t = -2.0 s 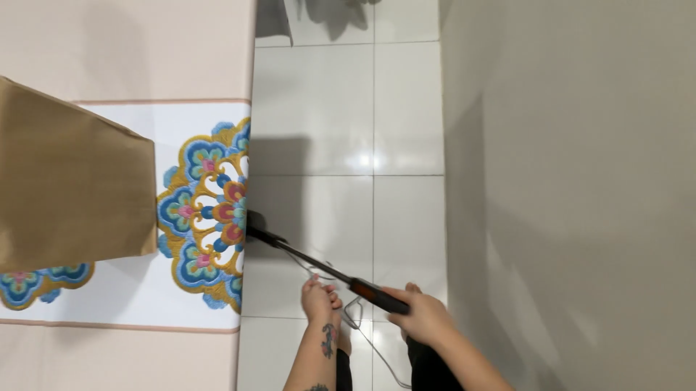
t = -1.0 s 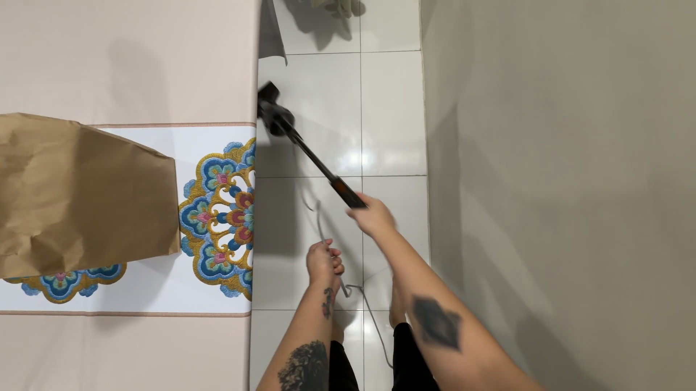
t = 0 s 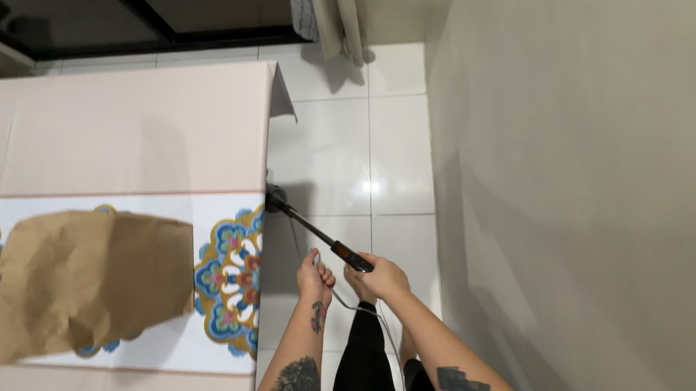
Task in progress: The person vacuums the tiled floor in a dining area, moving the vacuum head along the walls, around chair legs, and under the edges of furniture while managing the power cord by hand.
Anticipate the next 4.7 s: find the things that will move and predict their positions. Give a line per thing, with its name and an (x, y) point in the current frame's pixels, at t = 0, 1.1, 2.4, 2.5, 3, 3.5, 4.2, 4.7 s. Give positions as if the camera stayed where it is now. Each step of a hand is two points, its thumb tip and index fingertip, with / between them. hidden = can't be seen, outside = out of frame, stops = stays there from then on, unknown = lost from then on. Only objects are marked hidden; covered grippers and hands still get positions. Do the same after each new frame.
black stick vacuum cleaner: (309, 226) (406, 44) outside outside outside outside outside outside
gray power cord: (329, 289) (361, 87) (356, 7) (356, 3) (353, 4) outside outside (260, 7)
left hand: (312, 255)/(319, 250) (364, 99)/(372, 98) (359, 12)/(371, 17) (359, 8)/(372, 12) (360, 4)/(372, 9) outside outside outside/(252, 4)
right hand: (353, 271)/(360, 252) (448, 88)/(456, 83) outside outside outside outside outside outside

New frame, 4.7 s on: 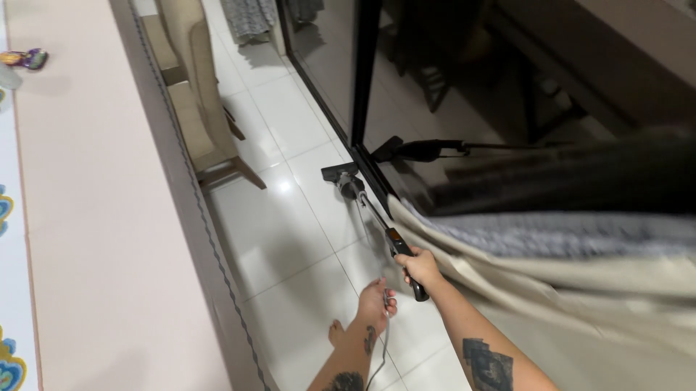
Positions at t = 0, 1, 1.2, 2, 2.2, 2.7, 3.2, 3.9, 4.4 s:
black stick vacuum cleaner: (375, 215) (305, 79) (296, 60) (276, 56) (282, 70) (312, 138) (370, 216) (436, 351) (358, 273)
gray power cord: (385, 295) (327, 165) (317, 148) (298, 141) (299, 147) (313, 189) (361, 240) (380, 351) (341, 314)
left hand: (382, 280)/(386, 278) (328, 174)/(332, 173) (320, 157)/(322, 154) (299, 150)/(301, 148) (302, 158)/(301, 154) (316, 200)/(320, 193) (364, 256)/(365, 245) (366, 312)/(368, 300) (344, 331)/(342, 319)
right hand: (396, 255)/(398, 247) (322, 101)/(322, 103) (311, 82)/(313, 84) (292, 76)/(294, 77) (300, 90)/(303, 92) (335, 164)/(336, 164) (408, 251)/(408, 245) outside (400, 312)/(402, 314)

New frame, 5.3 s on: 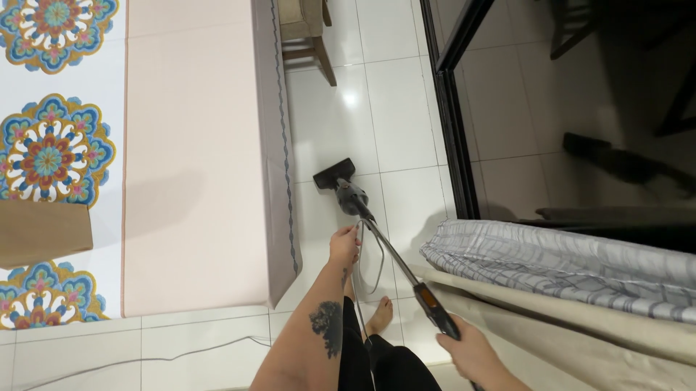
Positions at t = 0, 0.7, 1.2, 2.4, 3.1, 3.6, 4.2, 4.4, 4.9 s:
black stick vacuum cleaner: (393, 253) (309, 119) (357, 207) (356, 211) (477, 305) (418, 155) (418, 171) (417, 195) (340, 343)
gray power cord: (360, 228) (305, 223) (329, 212) (326, 234) (397, 248) (373, 212) (393, 201) (383, 217) (299, 317)
left hand: (354, 230)/(357, 227) (307, 232)/(306, 230) (325, 212)/(328, 213) (327, 243)/(330, 241) (398, 257)/(400, 254) (371, 221)/(378, 224) (387, 206)/(396, 209) (377, 224)/(384, 228) (327, 283)/(335, 284)
right hand: (437, 336)/(440, 320) (321, 165)/(325, 163) (399, 271)/(395, 261) (411, 271)/(404, 257) outside (431, 219)/(432, 226) (422, 223)/(423, 234) (419, 250)/(423, 262) outside

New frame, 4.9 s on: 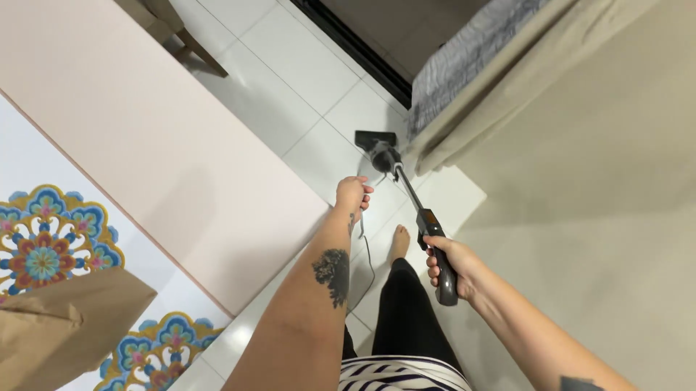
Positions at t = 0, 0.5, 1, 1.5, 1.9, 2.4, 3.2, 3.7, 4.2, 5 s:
black stick vacuum cleaner: (410, 190) (410, 194) (403, 72) (369, 53) (313, 0) outside outside outside outside outside
gray power cord: (362, 223) (367, 224) (349, 125) (320, 85) (315, 38) outside (231, 13) outside (230, 13) outside
left hand: (363, 181)/(368, 179) (361, 182)/(367, 178) (348, 131)/(352, 134) (324, 90)/(328, 91) (312, 37)/(324, 42) outside (235, 13)/(239, 14) outside (234, 14)/(237, 14) outside
right hand: (426, 237)/(434, 250) (445, 255)/(455, 261) (436, 118)/(434, 107) (430, 84)/(416, 71) (373, 21)/(362, 11) outside outside outside (271, 12)/(264, 0) (339, 2)/outside

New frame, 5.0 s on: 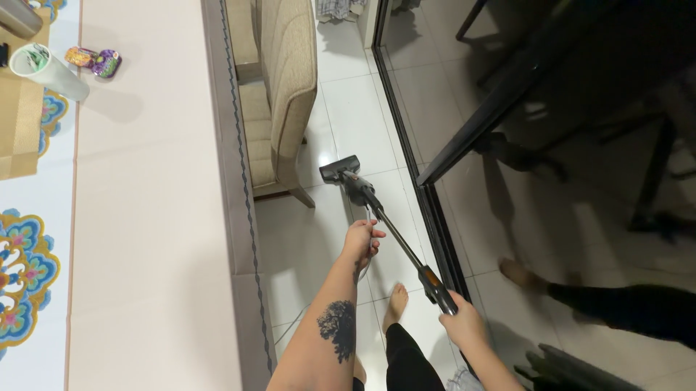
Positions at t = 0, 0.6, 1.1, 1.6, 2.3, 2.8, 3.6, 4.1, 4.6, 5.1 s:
black stick vacuum cleaner: (400, 241) (377, 140) (424, 166) (382, 81) (365, 105) (335, 60) (310, 38) (344, 52) (381, 76) (347, 7)
gray power cord: (369, 217) (355, 176) (400, 144) (368, 134) (338, 104) (333, 98) (338, 94) (357, 73) (356, 75) (335, 79)
left hand: (369, 225)/(375, 222) (356, 185)/(361, 183) (399, 148)/(401, 160) (371, 140)/(374, 143) (344, 107)/(347, 110) (339, 100)/(341, 104) (342, 96)/(343, 99) (361, 75)/(362, 79) (362, 79)/(365, 82) (341, 81)/(336, 86)
right hand: (446, 319)/(448, 292) (418, 185)/(415, 169) (469, 231)/(470, 213) (402, 123)/(401, 118) (413, 151)/(407, 138) (371, 95)/(367, 84) (353, 62)/(343, 60) (395, 77)/(390, 69) (421, 119)/(423, 107) (389, 30)/(385, 27)

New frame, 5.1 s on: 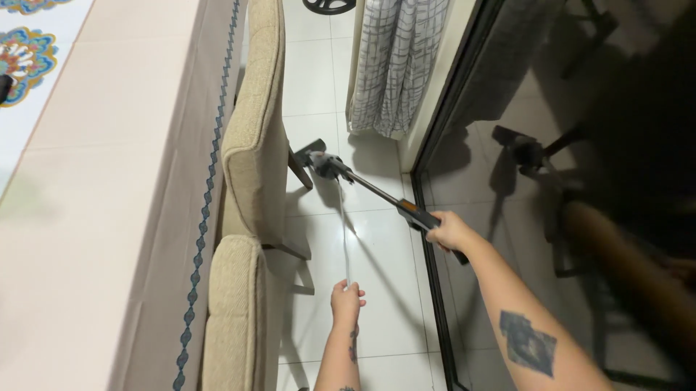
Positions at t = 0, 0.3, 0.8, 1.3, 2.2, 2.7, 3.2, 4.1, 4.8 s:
black stick vacuum cleaner: (375, 190) (340, 160) (355, 169) (411, 184) (439, 307) (430, 387) outside outside hidden
gray power cord: (348, 276) (334, 251) (358, 255) (378, 269) (397, 371) outside outside outside hidden
left hand: (355, 285)/(350, 281) (343, 260)/(335, 256) (367, 266)/(360, 263) (384, 279)/(378, 274) (393, 385)/(396, 379) outside outside outside unknown
right hand: (431, 237)/(426, 221) (375, 201)/(375, 191) (392, 218)/(392, 206) (430, 243)/(431, 235) outside/(473, 381) outside outside unknown

